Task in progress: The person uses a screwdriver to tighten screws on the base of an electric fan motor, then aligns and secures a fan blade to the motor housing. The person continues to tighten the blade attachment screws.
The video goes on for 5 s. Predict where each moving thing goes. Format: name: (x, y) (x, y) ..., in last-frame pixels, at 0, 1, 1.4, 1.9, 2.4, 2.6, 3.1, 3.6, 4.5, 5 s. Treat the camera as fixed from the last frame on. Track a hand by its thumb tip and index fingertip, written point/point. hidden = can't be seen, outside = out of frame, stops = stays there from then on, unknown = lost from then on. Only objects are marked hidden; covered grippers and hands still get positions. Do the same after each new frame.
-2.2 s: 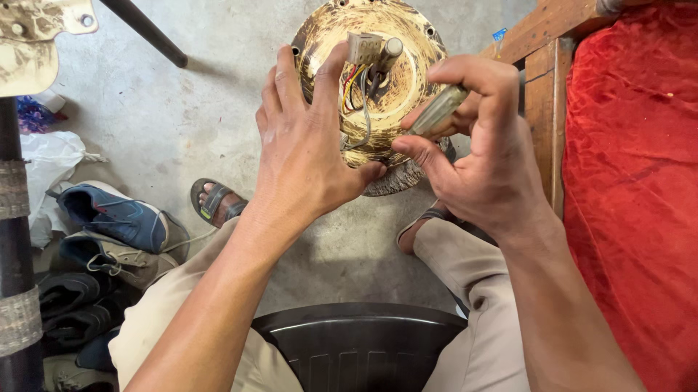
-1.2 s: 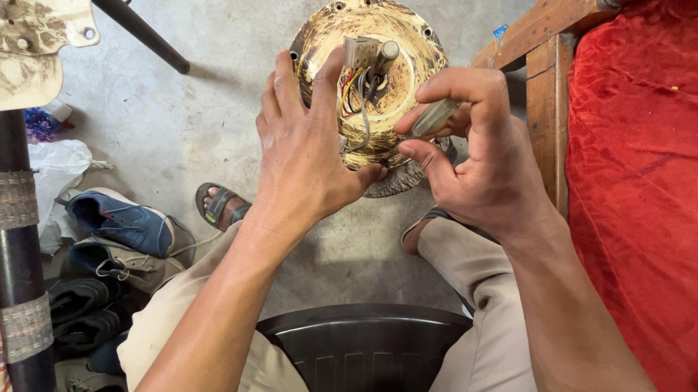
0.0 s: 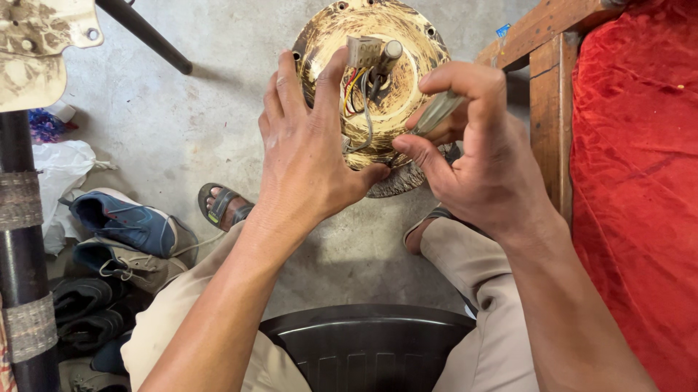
clear-handled screwdriver: (433, 115) (430, 110) (423, 120) (446, 108) (446, 113) (444, 118) (440, 114) (440, 125) (440, 112) (481, 94)
right hand: (397, 138)/(438, 79) (400, 143)/(433, 84) (384, 143)/(433, 95) (409, 133)/(456, 83) (414, 128)/(450, 91) (399, 136)/(456, 92) (415, 142)/(439, 97) (387, 153)/(445, 106) (395, 140)/(440, 86) (426, 114)/(475, 80)

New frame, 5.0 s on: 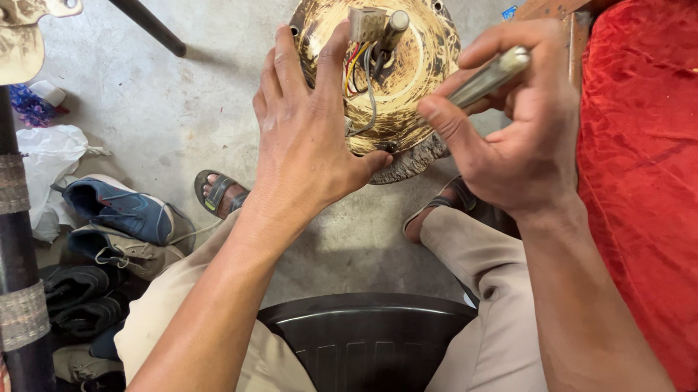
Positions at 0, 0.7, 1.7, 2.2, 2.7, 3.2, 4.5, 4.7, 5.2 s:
round cream fan motor: (375, 65) (378, 67) (378, 70) (372, 75) (358, 71) (374, 79) (369, 82) (371, 84) (377, 82)
clear-handled screwdriver: (482, 82) (467, 90) (391, 254) (391, 254) (391, 254) hidden (471, 73) (466, 43) (459, 35)
left hand: (382, 161)/(336, 21) (388, 163)/(341, 22) (383, 147)/(334, 25) (381, 154)/(328, 32) (372, 162)/(302, 21) (375, 171)/(326, 39) (312, 54)/(289, 26) (304, 55)/(288, 30) (92, 65)/(157, 60)
right hand: (425, 99)/(477, 62) (419, 106)/(455, 72) (431, 180)/(415, 174) (387, 211)/(392, 211) (360, 242)/(373, 242) (327, 208)/(337, 208) (476, 59)/(456, 23) (475, 48)/(452, 38) (467, 53)/(453, 50)

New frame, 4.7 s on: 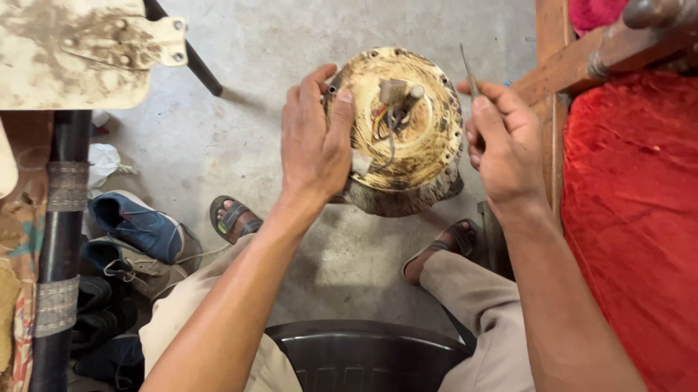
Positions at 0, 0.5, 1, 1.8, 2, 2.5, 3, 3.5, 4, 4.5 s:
round cream fan motor: (394, 120) (399, 119) (399, 119) (399, 119) (399, 119) (392, 117) (395, 128) (390, 133) (396, 140) (393, 144)
clear-handled screwdriver: (474, 96) (470, 90) (496, 119) (578, 135) (606, 128) (662, 124) (672, 119) (650, 105) (663, 109) hidden
dusty cream fan blade: (76, 52) (76, 52) (84, 50) (521, 89) (532, 94) (579, 96) (576, 89) (567, 89) (581, 80) (504, 82)
left hand: (344, 92)/(329, 71) (166, 84)/(211, 85) (139, 63)/(178, 57) (390, 145)/(362, 180) (372, 128)/(363, 165) (337, 69)/(319, 35) (339, 79)/(313, 75) (335, 121)/(309, 76) (337, 104)/(328, 106) (330, 107)/(310, 156)
right hand: (480, 100)/(461, 90) (473, 103)/(461, 100) (496, 112)/(495, 104) (556, 119)/(502, 102) (573, 102)/(528, 79) (637, 80)/(585, 51) (633, 69)/(628, 51) (599, 72)/(601, 58) (654, 64)/(638, 51) (522, 81)/(524, 72)

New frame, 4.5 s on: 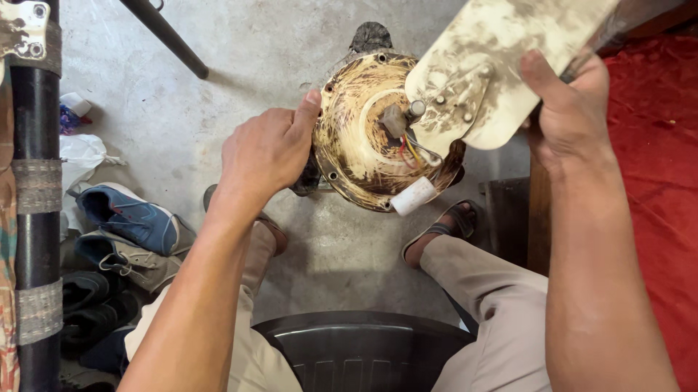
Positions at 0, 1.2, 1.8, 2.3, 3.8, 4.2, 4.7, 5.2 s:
clear-handled screwdriver: hidden (590, 66) (566, 60) (535, 67) (530, 66) stops
dusty cream fan blade: (507, 60) (532, 42) (509, 36) (496, 37) (505, 24) (502, 26) stops
left hand: (315, 94)/(298, 146) (362, 108)/(307, 120) (368, 117)/(304, 134) (368, 117)/(303, 130) (371, 126)/(306, 148) (378, 127)/(308, 146) (375, 127)/(308, 148) (375, 127)/(307, 143)
right hand: (526, 58)/(530, 47) (550, 54)/(545, 50) (544, 32)/(542, 33) (514, 35)/(501, 58) (501, 38)/(493, 53) (510, 32)/(497, 54) (514, 31)/(490, 60) (519, 31)/(494, 53)

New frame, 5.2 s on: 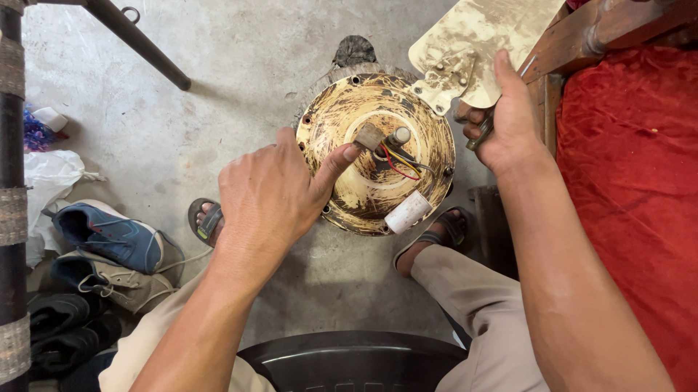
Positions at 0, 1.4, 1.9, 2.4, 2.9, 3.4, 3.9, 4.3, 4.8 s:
round cream fan motor: (375, 154) (380, 164) (377, 174) stops
clear-handled screwdriver: (517, 78) hidden hidden hidden hidden hidden hidden (431, 180) (431, 205)
small metal screw: hidden hidden hidden hidden hidden hidden (342, 81) (377, 141) (380, 161)
left hand: (357, 152)/(289, 167) (316, 113)/(287, 110) outside outside outside outside (337, 99)/(332, 86) (369, 154)/(368, 136) (365, 160)/(372, 142)
right hand: (503, 48)/(478, 69) (504, 70)/(543, 58) (498, 85)/(538, 69) (501, 93)/(531, 72) (481, 87)/(523, 63) (494, 89)/(532, 57) (487, 88)/(504, 80) (386, 127)/(374, 109) (385, 145)/(366, 136)

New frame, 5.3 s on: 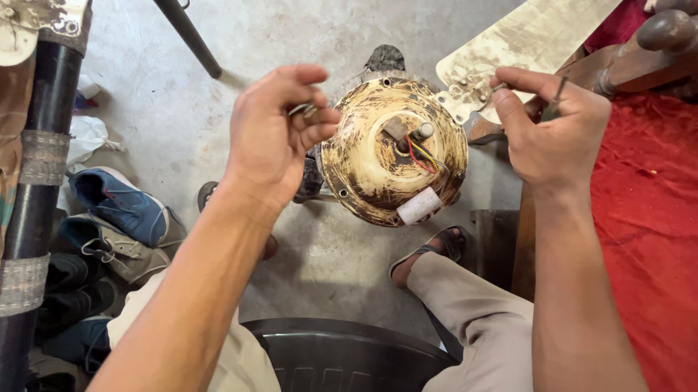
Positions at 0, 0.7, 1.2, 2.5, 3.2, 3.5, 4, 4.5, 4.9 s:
clear-handled screwdriver: (554, 103) (493, 117) (492, 121) (484, 117) (498, 106) (500, 112) (502, 110) (497, 104) (495, 115)
small metal screw: (498, 87) (460, 115) (458, 118) (450, 114) (457, 116) (459, 116) (460, 115) (458, 116) (455, 118)
left hand: (314, 87)/(330, 72) (313, 79)/(331, 79) (329, 89)/(345, 88) stops
right hand: (501, 89)/(501, 71) (471, 113)/(465, 101) (474, 116)/(459, 102) (454, 114)/(457, 103) (458, 112)/(470, 104) (465, 121)/(467, 105) (463, 118)/(466, 102) (455, 114)/(473, 112) (459, 123)/(461, 105)

